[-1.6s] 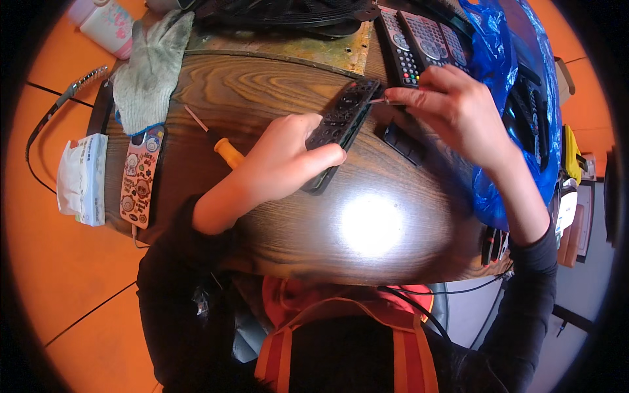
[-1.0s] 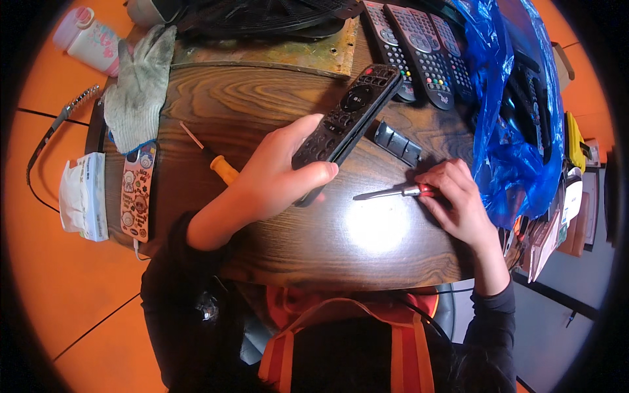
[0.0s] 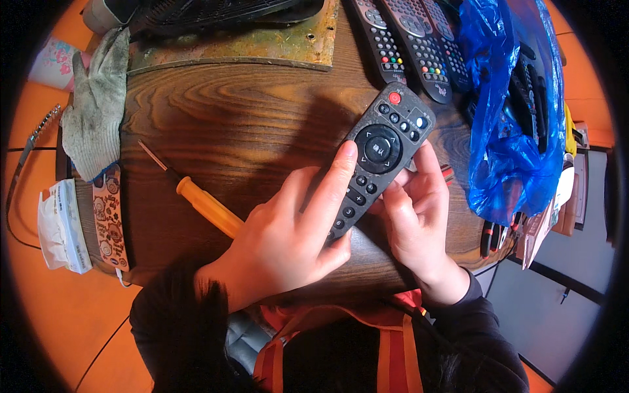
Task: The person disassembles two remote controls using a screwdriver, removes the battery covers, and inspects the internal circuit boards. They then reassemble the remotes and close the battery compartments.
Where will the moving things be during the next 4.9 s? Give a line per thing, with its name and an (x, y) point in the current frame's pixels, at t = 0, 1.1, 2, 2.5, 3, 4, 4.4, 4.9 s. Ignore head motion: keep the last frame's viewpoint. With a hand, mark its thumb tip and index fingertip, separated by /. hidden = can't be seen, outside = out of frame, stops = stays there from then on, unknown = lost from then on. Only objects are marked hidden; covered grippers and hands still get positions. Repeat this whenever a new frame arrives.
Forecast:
black remote control: (371, 162) (330, 127) (346, 124) (345, 164) (349, 173) (350, 203) (346, 215) (341, 179)
red-handled flat screwdriver: (440, 174) (399, 194) (507, 188) (522, 188) (515, 194) (489, 179) (498, 207) (463, 193)
left hand: (327, 231)/(340, 148) (311, 181)/(313, 98) (300, 215)/(328, 122) (291, 205)/(318, 124) (291, 208)/(323, 135) (293, 245)/(335, 175) (284, 256)/(332, 187) (301, 226)/(325, 163)
right hand: (382, 179)/(396, 122) (422, 198)/(423, 175) (501, 216)/(515, 168) (547, 228)/(546, 182) (547, 224)/(541, 184) (523, 179)/(507, 158) (526, 245)/(517, 192) (446, 215)/(471, 187)

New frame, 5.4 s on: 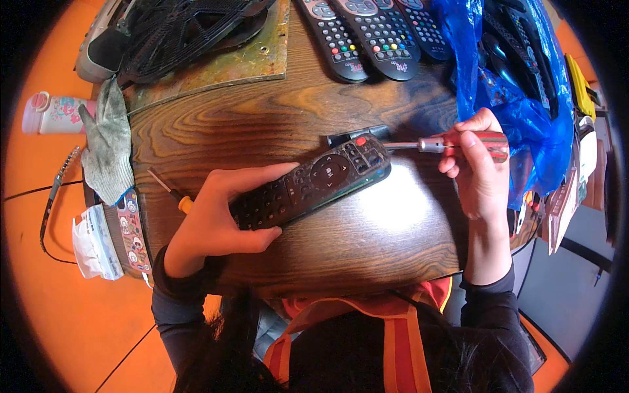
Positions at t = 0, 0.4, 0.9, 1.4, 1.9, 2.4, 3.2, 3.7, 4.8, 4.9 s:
black remote control: (313, 185) (320, 199) (273, 127) (246, 103) (256, 116) (260, 126) (282, 112) (357, 157) (387, 232) (385, 235)
remote front faceplate with button holes: hidden hidden hidden hidden hidden (220, 115) (172, 100) (231, 128) (190, 180) (190, 180)
red-handled flat screwdriver: (442, 145) (520, 153) (352, 189) (347, 169) (339, 143) stops
left hand: (274, 231)/(296, 166) (272, 242)/(297, 171) (254, 172)/(262, 119) (257, 156)/(231, 99) (272, 175)/(230, 117) (237, 165)/(233, 121) (198, 145)/(198, 117) (243, 149)/(214, 117) (375, 208)/(379, 182) (376, 216)/(377, 188)
right hand: (461, 129)/(462, 128) (560, 139)/(540, 134) (372, 233)/(350, 221) (291, 125)/(276, 85) (275, 118)/(254, 113) (270, 111)/(251, 111) (311, 79)/(261, 106) (385, 133)/(335, 147) (412, 229)/(410, 206) (410, 239)/(404, 209)

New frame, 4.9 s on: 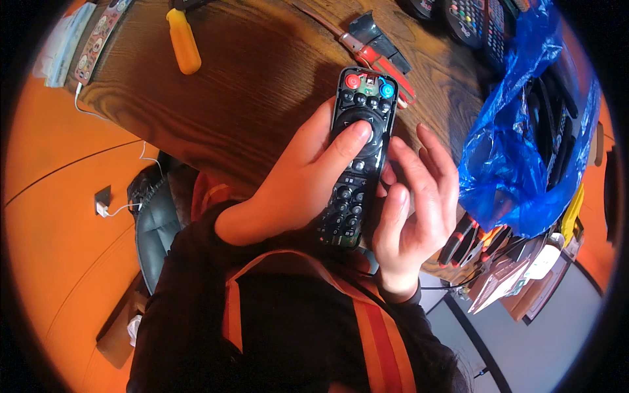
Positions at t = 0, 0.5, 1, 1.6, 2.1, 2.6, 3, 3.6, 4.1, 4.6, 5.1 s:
black remote control: (357, 157) (354, 157) (353, 163) (359, 168) (370, 191) (371, 196) (371, 195) (370, 188) (364, 178) (337, 143) (345, 149)
left hand: (364, 126)/(378, 106) (344, 115)/(372, 100) (351, 122)/(373, 113) (361, 132)/(384, 123) (377, 155)/(397, 154) (380, 167)/(399, 159) (380, 169)/(397, 157) (378, 153)/(396, 148) (354, 126)/(389, 139) (282, 92)/(367, 100) (332, 108)/(360, 94)
right hand: (380, 181)/(395, 142) (359, 184)/(381, 131) (367, 176)/(382, 136) (416, 151)/(445, 102) (422, 133)/(411, 100) (414, 138)/(401, 117) (415, 136)/(399, 118) (423, 138)/(418, 112) (436, 139)/(436, 101) (375, 189)/(396, 127) (346, 206)/(379, 118)

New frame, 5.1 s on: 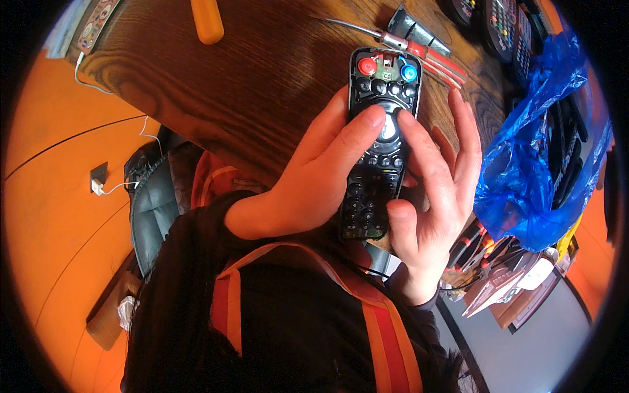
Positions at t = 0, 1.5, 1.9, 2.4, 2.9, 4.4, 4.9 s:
black remote control: (378, 145) (353, 125) (355, 128) (358, 132) (343, 120) (369, 140) (365, 141)
left hand: (370, 100)/(396, 89) (345, 79)/(370, 66) (345, 81)/(372, 66) (354, 83)/(380, 70) (332, 72)/(353, 66) (364, 83)/(393, 85) (372, 90)/(392, 98)
right hand: (378, 207)/(414, 117) (409, 230)/(429, 132) (395, 229)/(414, 134) (411, 225)/(421, 133) (380, 227)/(418, 127) (401, 245)/(444, 112) (403, 248)/(434, 116)

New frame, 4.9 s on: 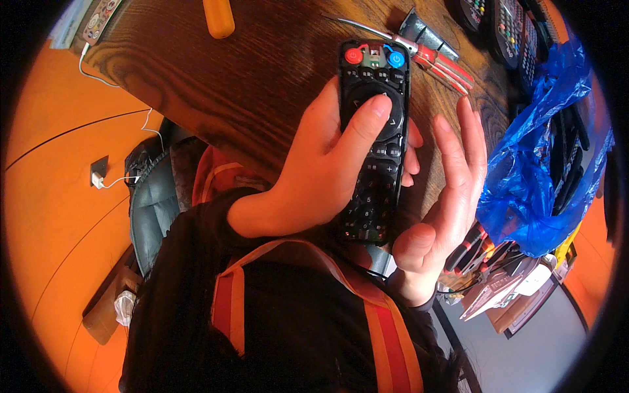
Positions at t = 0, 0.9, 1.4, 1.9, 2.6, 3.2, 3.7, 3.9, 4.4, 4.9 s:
black remote control: (374, 142) (355, 125) (356, 119) (360, 123) (383, 147) (374, 143) (362, 100) (378, 102) (372, 102) (372, 104)
left hand: (383, 92)/(401, 100) (334, 71)/(372, 75) (333, 71)/(360, 69) (338, 74)/(364, 68) (326, 77)/(404, 92) (371, 93)/(396, 87) (366, 114)/(371, 42) (412, 178)/(402, 69) (409, 187)/(389, 69) (407, 186)/(385, 69)
right hand: (410, 250)/(442, 120) (407, 241)/(434, 120) (351, 220)/(374, 147) (385, 232)/(397, 145) (397, 248)/(408, 124) (436, 226)/(468, 114) (429, 173)/(434, 131) (439, 171)/(445, 133) (427, 172)/(437, 142) (427, 172)/(435, 148)

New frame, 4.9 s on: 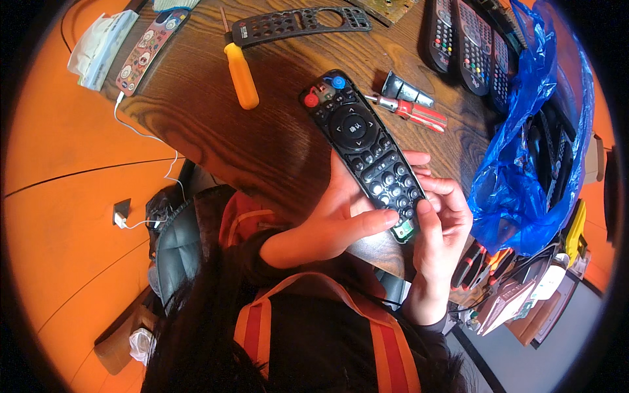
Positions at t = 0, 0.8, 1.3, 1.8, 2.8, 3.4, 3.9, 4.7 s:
black remote control: (366, 154) (335, 153) (287, 177) (288, 176) (310, 185) (308, 173) (347, 163) (353, 165)
remote front faceplate with button holes: (300, 23) (300, 23) (300, 23) (294, 24) (367, 205) (372, 173) (392, 158) (357, 161)
left hand: (396, 213)/(374, 124) (344, 172)/(341, 122) (284, 194)/(304, 143) (281, 183)/(291, 133) (349, 208)/(327, 165) (353, 193)/(321, 148) (302, 154)/(365, 138) (310, 152)/(365, 129)
right hand: (416, 202)/(420, 181) (426, 186)/(434, 170) (405, 175)/(406, 160) (315, 39)/(290, 3) (379, 237)/(380, 230) (342, 255)/(386, 213) (364, 255)/(409, 223) (354, 243)/(384, 212)

